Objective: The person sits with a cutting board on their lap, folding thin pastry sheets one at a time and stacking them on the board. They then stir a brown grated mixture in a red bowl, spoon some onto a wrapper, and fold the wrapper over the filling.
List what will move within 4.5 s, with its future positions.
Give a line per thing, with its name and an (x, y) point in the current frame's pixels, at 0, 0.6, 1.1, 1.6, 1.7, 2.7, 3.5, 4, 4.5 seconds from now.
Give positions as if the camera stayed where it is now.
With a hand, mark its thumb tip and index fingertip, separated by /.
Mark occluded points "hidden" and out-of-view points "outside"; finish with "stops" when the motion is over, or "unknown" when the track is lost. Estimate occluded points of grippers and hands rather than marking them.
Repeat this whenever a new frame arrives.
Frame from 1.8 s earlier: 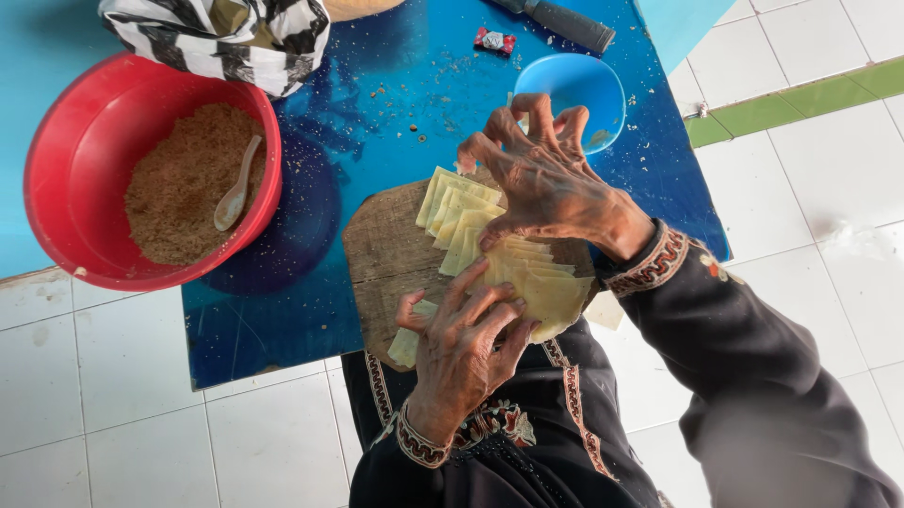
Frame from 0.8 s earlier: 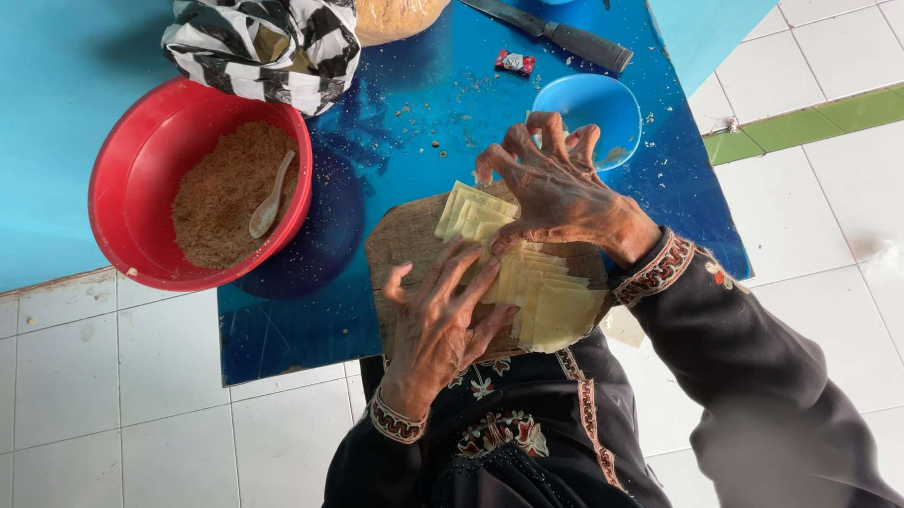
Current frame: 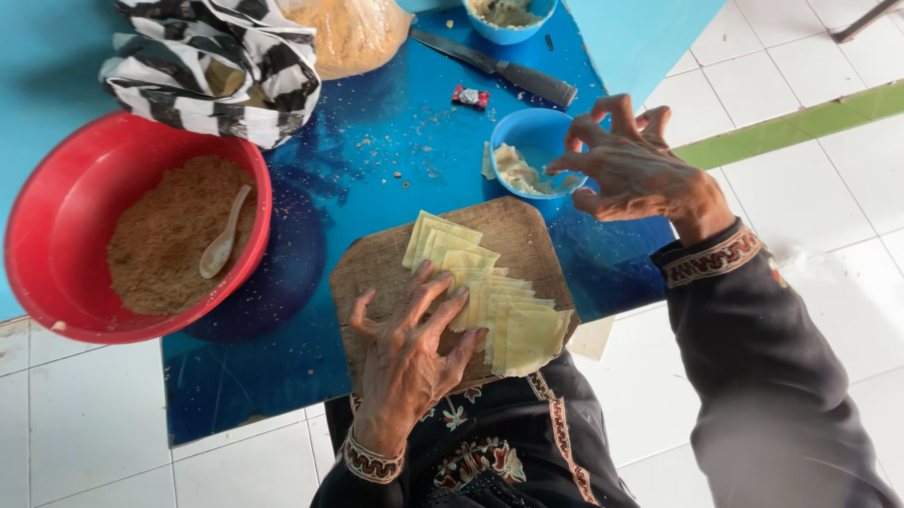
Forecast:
right hand: (589, 203)/(560, 177) (553, 231)/(566, 186) (568, 203)/(560, 181) (469, 282)/(477, 264) (467, 281)/(472, 255) (424, 245)/(423, 216) (472, 272)/(450, 214) (467, 281)/(432, 210) (433, 248)/(413, 194)

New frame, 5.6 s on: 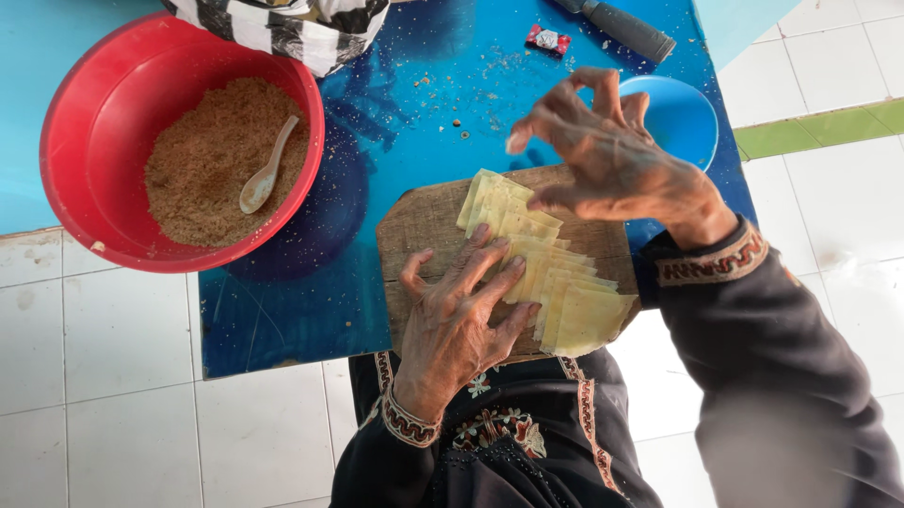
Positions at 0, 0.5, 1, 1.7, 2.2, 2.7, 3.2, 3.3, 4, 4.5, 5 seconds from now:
thin pale pastry sheet: hidden hidden hidden hidden hidden (457, 348) (461, 344) (460, 342) (460, 352) (503, 399) (491, 391)
left hand: (535, 312)/(519, 270) (535, 310)/(518, 271) (535, 310)/(519, 271) (531, 317)/(511, 289) (527, 315)/(515, 278) (475, 266)/(468, 232) (455, 347)/(443, 322) (453, 347)/(445, 318) (446, 356)/(433, 333) (498, 409)/(484, 390) (483, 419)/(477, 428)
right hand: (534, 219)/(517, 148) (489, 217)/(470, 136) (495, 170)/(492, 122) (514, 260)/(485, 173) (642, 214)/(641, 175) (642, 203)/(647, 162) (638, 195)/(646, 173) (638, 191)/(650, 173) (602, 344)/(620, 303) (505, 403)/(538, 371) (528, 402)/(533, 341)

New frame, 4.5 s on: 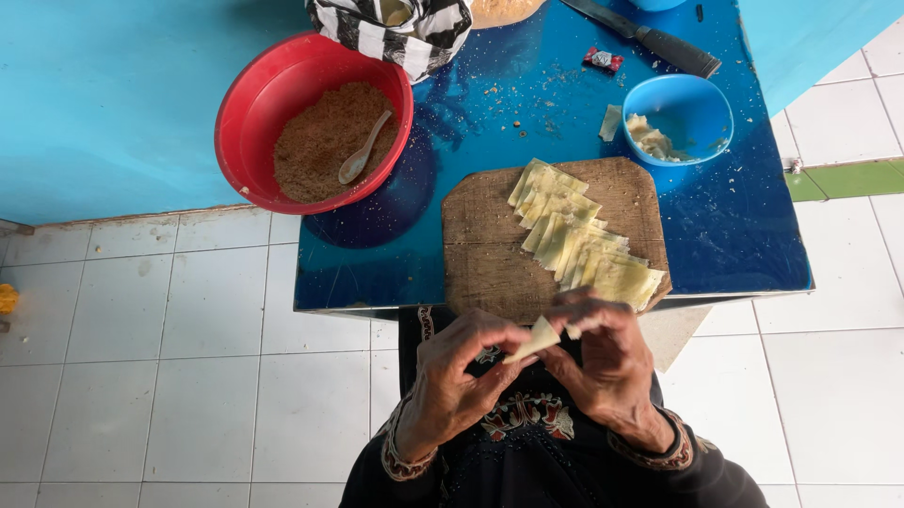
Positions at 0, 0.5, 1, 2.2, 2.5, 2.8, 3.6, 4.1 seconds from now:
thin pale pastry sheet: (534, 340) (525, 339) (522, 352) (521, 353) (511, 355) (480, 360) (400, 374) (444, 366)
left hand: (530, 359)/(519, 335) (516, 368)/(510, 372) (516, 378)/(507, 319) (510, 367)/(496, 335) (503, 357)/(498, 334) (519, 371)/(521, 339) (408, 369)/(400, 359) (458, 363)/(457, 363)
right hand: (536, 354)/(567, 321) (557, 356)/(565, 303) (547, 375)/(562, 336) (569, 349)/(590, 320) (568, 353)/(596, 318) (533, 369)/(555, 318) (576, 430)/(576, 414) (588, 415)/(584, 396)

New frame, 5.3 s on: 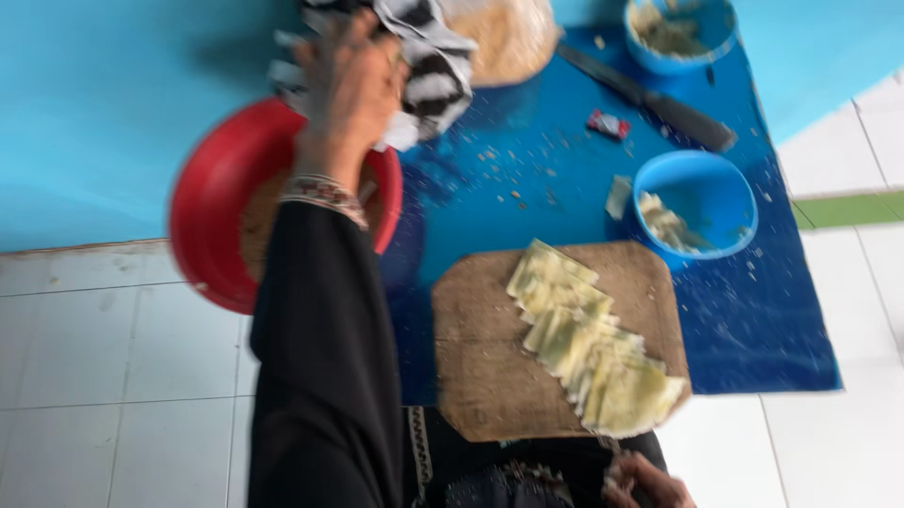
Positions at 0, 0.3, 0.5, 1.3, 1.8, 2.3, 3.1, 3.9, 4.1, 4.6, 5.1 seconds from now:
left hand: (403, 65)/(400, 36) (414, 156)/(410, 116) (540, 386)/(538, 341) (545, 348)/(530, 283) (550, 358)/(530, 291) (551, 358)/(530, 290) (549, 357)/(528, 285) (575, 404)/(553, 343) (576, 404)/(556, 343) (574, 399)/(556, 345) (554, 397)/(520, 325)
right hand: (604, 476)/(603, 460) (680, 499)/(686, 479) (707, 496)/(714, 469) (570, 279)/(569, 264) (553, 263)/(547, 251) (555, 243)/(545, 234) (642, 335)/(610, 306) (607, 311)/(580, 283) (609, 316)/(594, 293) (619, 279)/(595, 263) (707, 407)/(702, 361)

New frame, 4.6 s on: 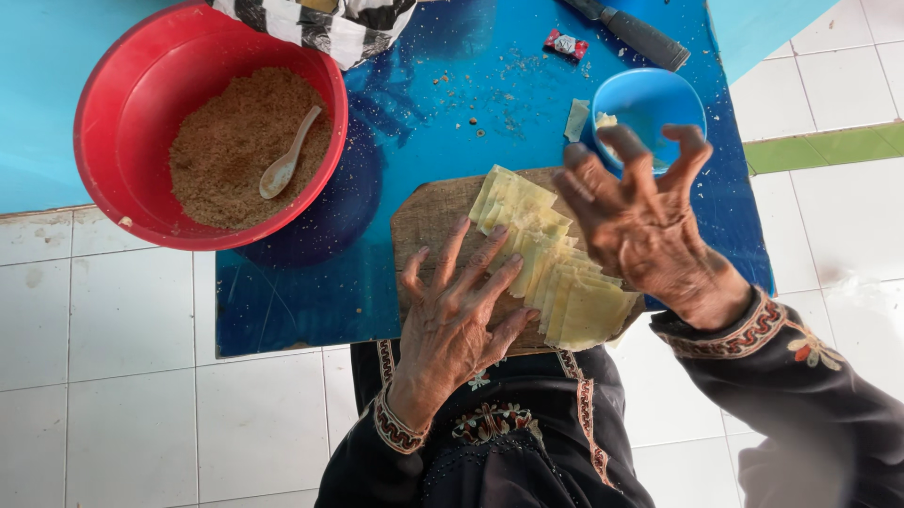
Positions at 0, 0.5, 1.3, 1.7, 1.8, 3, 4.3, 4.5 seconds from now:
red plastic bowl of brown grated mixture: (210, 127) (210, 127) (210, 127) (210, 127) (210, 127) (210, 127) (256, 160) (255, 165)
white plastic spoon: (288, 159) (288, 159) (288, 159) (288, 159) (288, 159) (288, 159) (296, 214) (309, 229)
thin pale pastry sheet: (595, 315) (595, 315) (596, 319) (618, 324) (592, 314) (461, 304) stops
left hand: (534, 314)/(516, 266) (515, 314)/(480, 244) (567, 367)/(568, 312) (570, 366)/(561, 302) (584, 380)/(556, 304) (300, 257)/(179, 262) (244, 274)/(154, 249) (238, 274)/(156, 252)
right hand: (575, 195)/(552, 178) (656, 314)/(652, 269) (609, 330)/(627, 308) (646, 315)/(648, 300) (633, 313)/(633, 294) (499, 230)/(482, 202) (375, 107)/(348, 69) (375, 118)/(348, 80)

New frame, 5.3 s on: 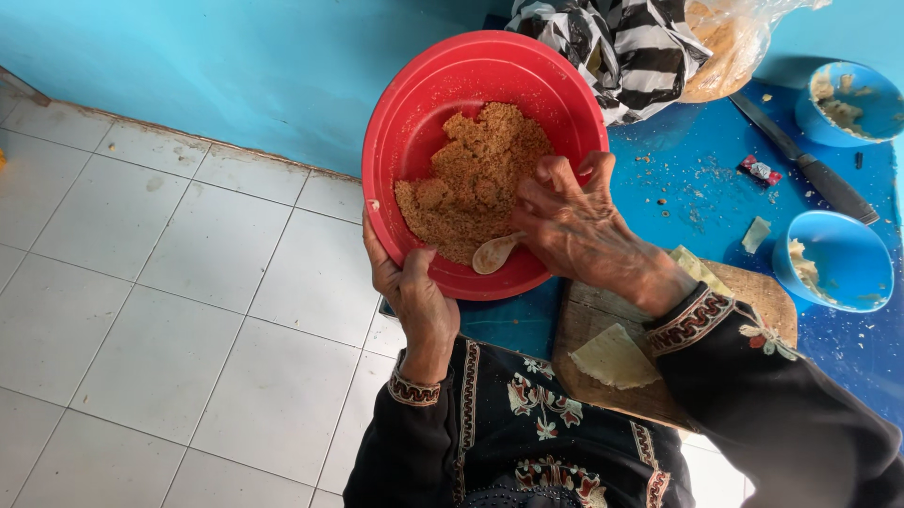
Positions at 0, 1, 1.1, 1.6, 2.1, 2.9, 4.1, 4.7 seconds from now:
red plastic bowl of brown grated mixture: (484, 165) (481, 156) (484, 158) (497, 165) (492, 162) (497, 163) (500, 165) (508, 167)
white plastic spoon: (500, 250) (537, 202) (544, 201) (521, 230) (550, 220) (568, 219) (541, 230) (534, 234)
left hand: (427, 248)/(372, 199) (413, 194)/(376, 148) (413, 195)/(373, 150) (427, 222)/(378, 177) (418, 206)/(376, 159) (418, 194)/(382, 150) (417, 201)/(381, 158) (421, 203)/(392, 154)
right hand: (529, 238)/(521, 224) (572, 197)/(562, 190) (575, 199)/(564, 182) (548, 237)/(519, 220) (576, 218)/(568, 213) (606, 214)/(594, 210) (580, 221)/(567, 219) (569, 227)/(557, 229)

